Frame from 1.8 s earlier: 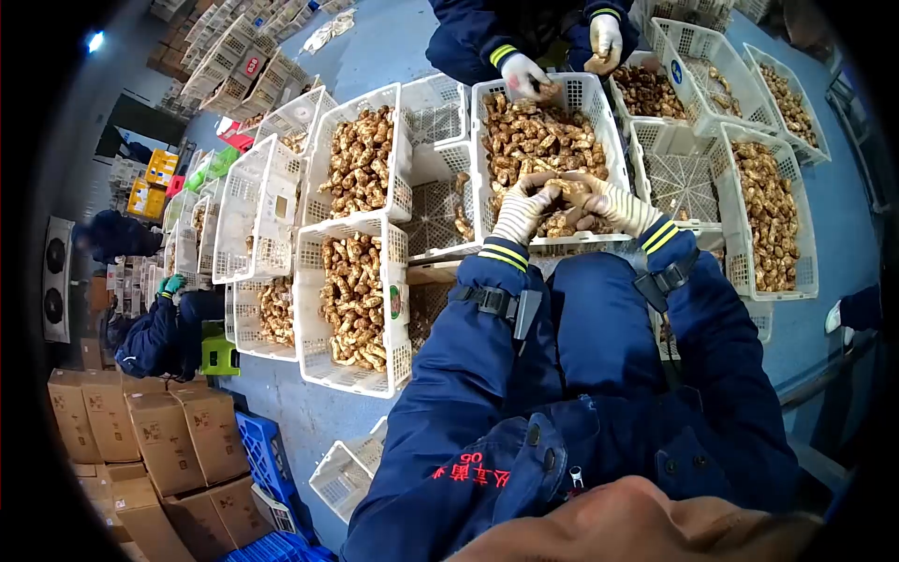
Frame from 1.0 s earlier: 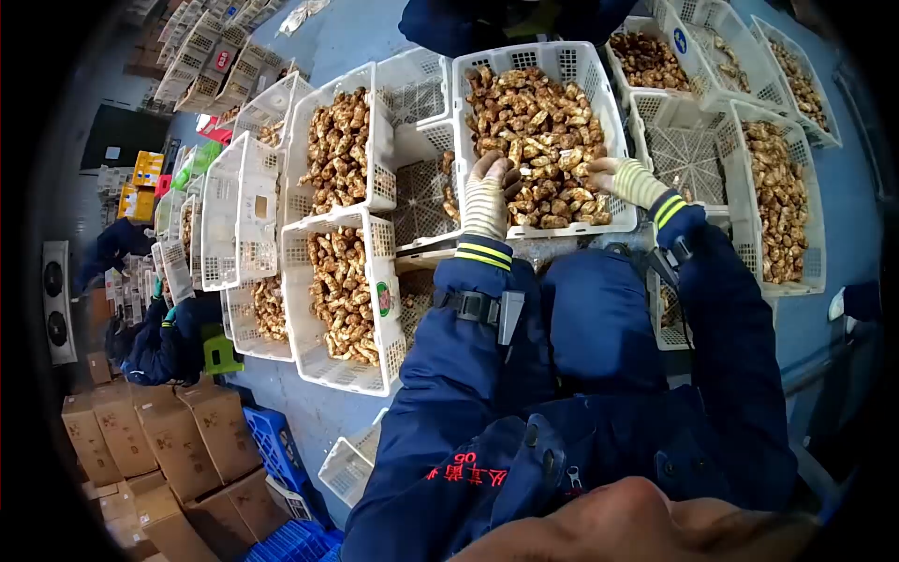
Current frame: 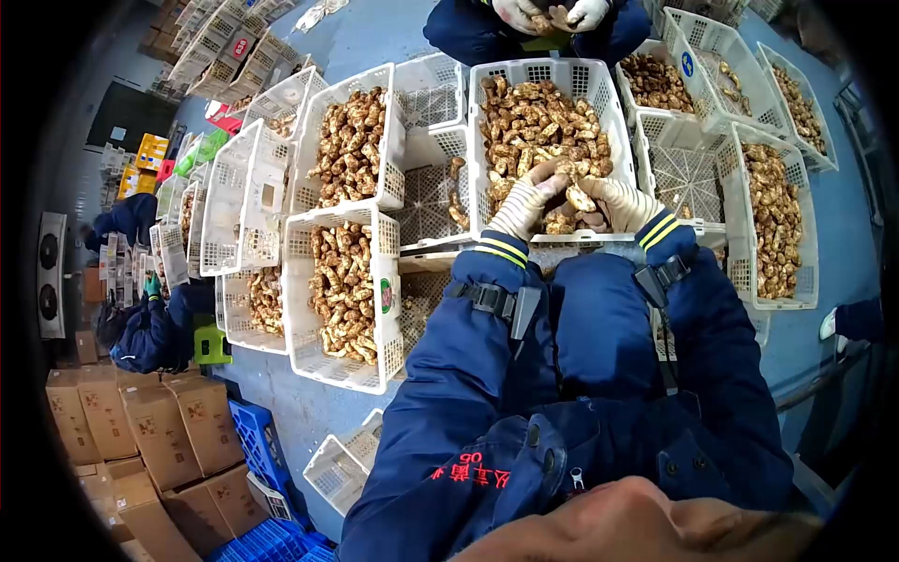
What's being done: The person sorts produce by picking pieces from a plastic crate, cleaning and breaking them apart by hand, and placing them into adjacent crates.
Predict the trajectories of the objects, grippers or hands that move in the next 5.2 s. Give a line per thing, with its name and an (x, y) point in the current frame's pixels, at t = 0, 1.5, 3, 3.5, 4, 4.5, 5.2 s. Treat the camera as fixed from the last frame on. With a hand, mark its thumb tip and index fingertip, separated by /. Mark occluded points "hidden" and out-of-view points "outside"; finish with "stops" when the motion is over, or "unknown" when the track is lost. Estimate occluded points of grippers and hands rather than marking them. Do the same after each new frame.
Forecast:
pale-stemmed mushroom: (580, 198) (572, 171) (502, 175) (504, 178) (411, 254) (400, 270) (425, 259)
left hand: (563, 172)/(564, 161) (544, 172)/(548, 166) (443, 160)/(494, 142) (453, 160)/(495, 149) (382, 240)/(390, 237) (377, 269)/(381, 262) (402, 254)/(410, 253)
right hand: (587, 181)/(569, 192) (579, 180)/(582, 154) (525, 180)/(527, 155) (542, 158)/(547, 144) (460, 202)/(460, 192) (505, 191)/(504, 187) (511, 201)/(512, 192)

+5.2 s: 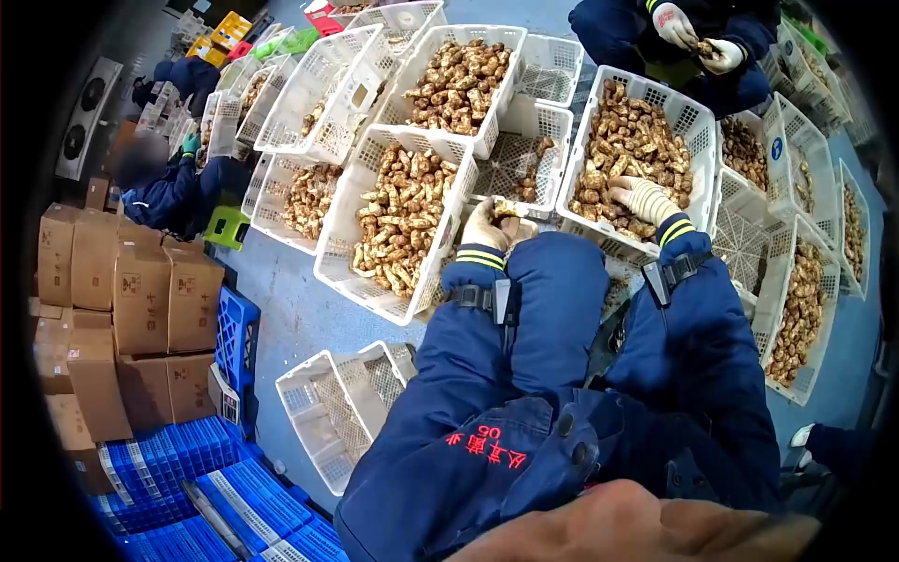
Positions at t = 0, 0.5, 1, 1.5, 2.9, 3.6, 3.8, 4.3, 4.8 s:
brown round-capped mushroom: hidden hidden hidden hidden (564, 140) (577, 141) (574, 140) (597, 147) (607, 147)
left hand: (486, 197)/(493, 200) (534, 127)/(545, 127) (611, 148)/(605, 142) (605, 153)/(601, 147) (586, 141)/(585, 143) (594, 148)/(586, 144) (596, 146)/(580, 143) (613, 154)/(614, 150) (631, 159)/(635, 160)
right hand: (612, 190)/(611, 184) (654, 205)/(655, 199) (639, 189)/(644, 183) (629, 189)/(631, 169) (616, 157)/(624, 153) (626, 204)/(640, 204) (627, 206)/(639, 204) (647, 176)/(639, 151) (640, 159)/(639, 148)

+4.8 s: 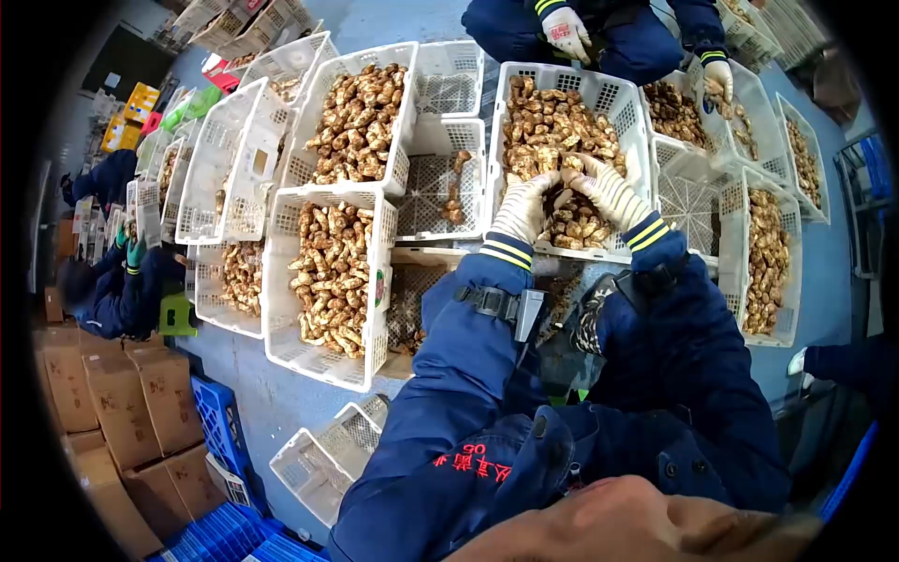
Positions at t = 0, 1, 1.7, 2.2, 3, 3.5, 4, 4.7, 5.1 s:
brown round-capped mushroom: (523, 166) (544, 172) (542, 174) (547, 173) (552, 172) (549, 171) (538, 167) (545, 167) (560, 173)
mottled tan mushroom: (567, 164) (584, 185) (580, 189) (583, 189) (586, 190) (583, 188) (581, 172) (583, 173) (585, 189)
left hand: (553, 173)/(557, 172) (576, 178)/(578, 180) (575, 180)/(573, 181) (575, 179)/(578, 182) (583, 179)/(588, 182) (579, 177)/(582, 178) (560, 167)/(559, 166) (572, 172)/(566, 167) (584, 186)/(577, 172)
right hand: (563, 175)/(559, 159) (581, 197)/(594, 178) (577, 209)/(585, 179) (580, 210)/(589, 182) (580, 213)/(584, 199) (584, 203)/(587, 188) (585, 181)/(583, 157) (578, 188)/(579, 167) (577, 212)/(580, 178)

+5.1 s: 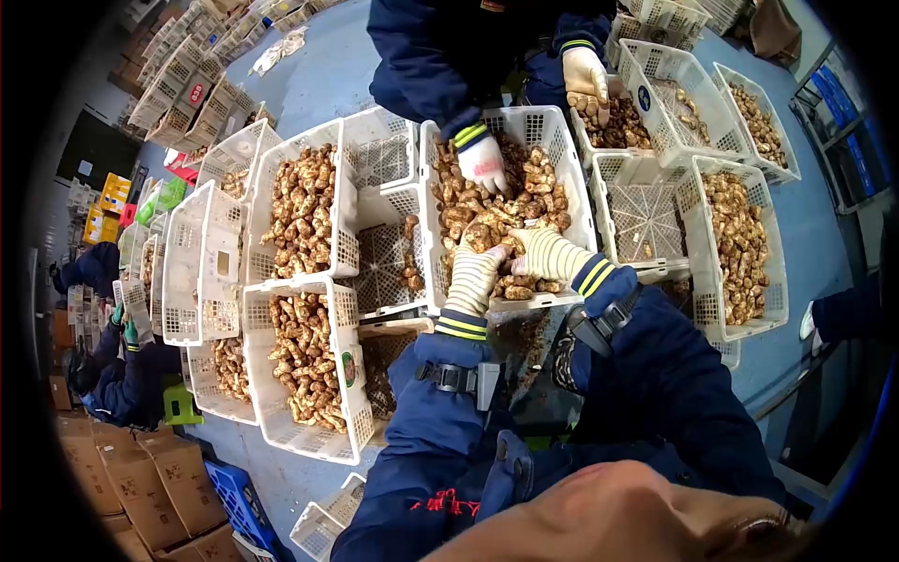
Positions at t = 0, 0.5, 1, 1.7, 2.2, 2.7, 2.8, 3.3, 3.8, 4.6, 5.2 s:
brown round-capped mushroom: (479, 236) (464, 238) (461, 238) (466, 239) (467, 239) (467, 240) (467, 239) (454, 235) (462, 238) (494, 246) (463, 233)
small mushroom piece: hidden hidden hidden hidden hidden hidden hidden (543, 207) (632, 188) (664, 213) (664, 213)
left hand: (505, 244)/(497, 230) (496, 238)/(492, 231) (491, 235)/(488, 232) (497, 239)/(493, 237) (498, 238)/(493, 234) (498, 238)/(498, 240) (498, 239)/(496, 242) (478, 228)/(474, 224) (490, 234)/(491, 231) (477, 219)/(495, 209) (465, 219)/(486, 210)
right hand: (508, 269)/(508, 230) (503, 265)/(510, 235) (502, 270)/(505, 228) (511, 269)/(514, 235) (513, 271)/(523, 246) (514, 270)/(523, 248) (513, 270)/(522, 248) (531, 230)/(543, 200) (617, 196)/(620, 202) (533, 237)/(532, 215) (545, 207)/(519, 207)

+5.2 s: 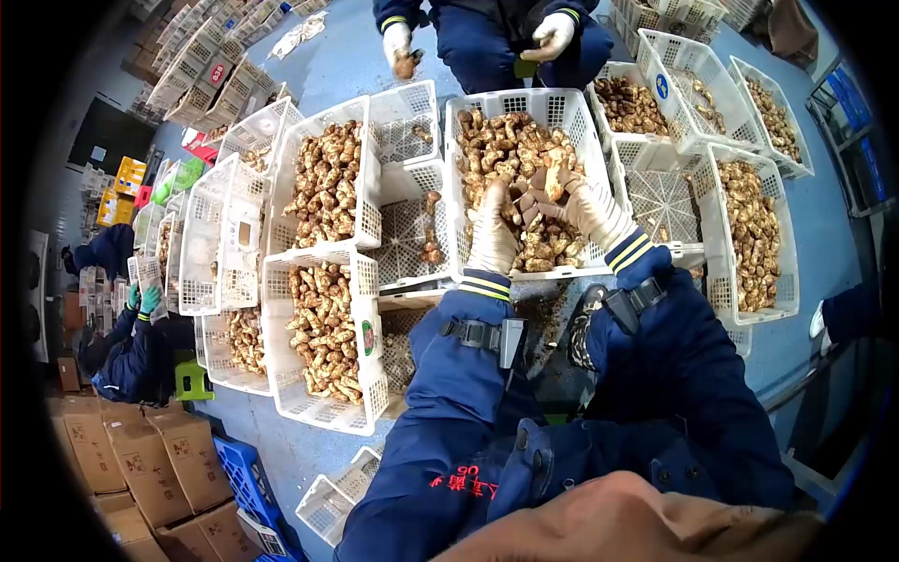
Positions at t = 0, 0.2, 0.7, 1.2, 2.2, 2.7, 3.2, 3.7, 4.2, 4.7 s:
brown round-capped mushroom: (492, 194) (496, 191) (481, 202) (495, 197) (493, 207) (514, 193) (624, 238) (613, 245) (780, 233) hidden
long tan mushroom: (555, 183) (561, 178) (547, 189) (549, 183) (511, 191) (536, 187) (737, 225) hidden hidden hidden
left hand: (494, 180)/(513, 175) (469, 181)/(507, 175) (459, 195)/(502, 186) (462, 188)/(498, 176) (462, 189)/(496, 170) (491, 180)/(514, 163) (630, 210)/(621, 189) (627, 215)/(630, 200) (559, 227)/(571, 225) (551, 225)/(560, 222)
right hand: (569, 172)/(544, 174) (577, 164)/(549, 168) (559, 183)/(543, 185) (551, 186)/(537, 186) (524, 203)/(525, 170) (527, 203)/(540, 165) (750, 225)/(740, 222) (602, 263)/(603, 238) (772, 223)/(763, 222) (603, 227)/(591, 217)

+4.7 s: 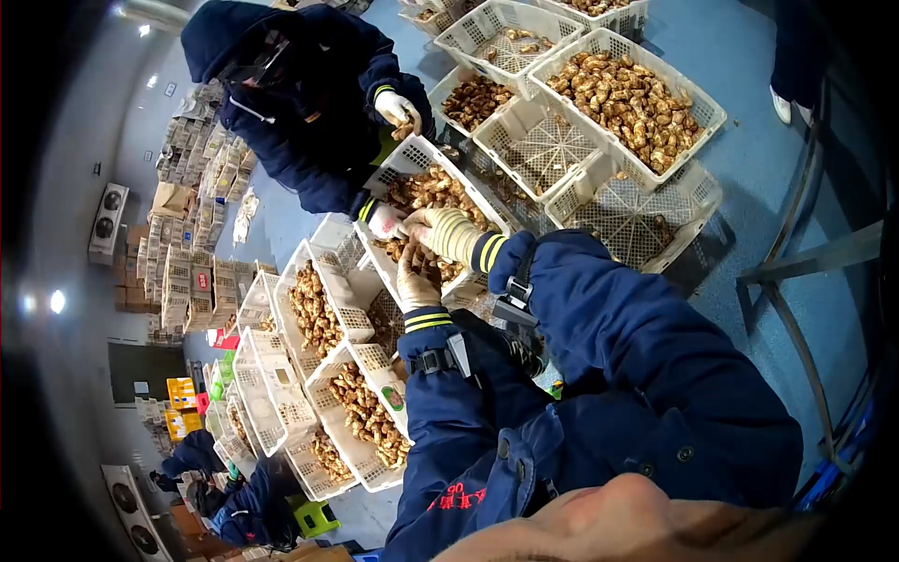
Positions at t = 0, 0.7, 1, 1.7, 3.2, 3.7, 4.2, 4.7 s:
stout brown mushroom: hidden hidden hidden (394, 239) (386, 258) (375, 252) (374, 252) (370, 243)
left hand: (403, 247)/(412, 240) (364, 273)/(371, 268) (363, 263)/(367, 259) (401, 248)/(390, 241) (349, 266)/(365, 253) (340, 265)/(355, 248) (348, 262)/(364, 246) (344, 252)/(353, 233)
right hand: (413, 226)/(409, 225) (456, 186)/(456, 183) (471, 228)/(475, 227) (394, 226)/(393, 231) (383, 246)/(398, 254) (381, 251)/(382, 239) (378, 256)/(374, 240) (373, 206)/(377, 186)

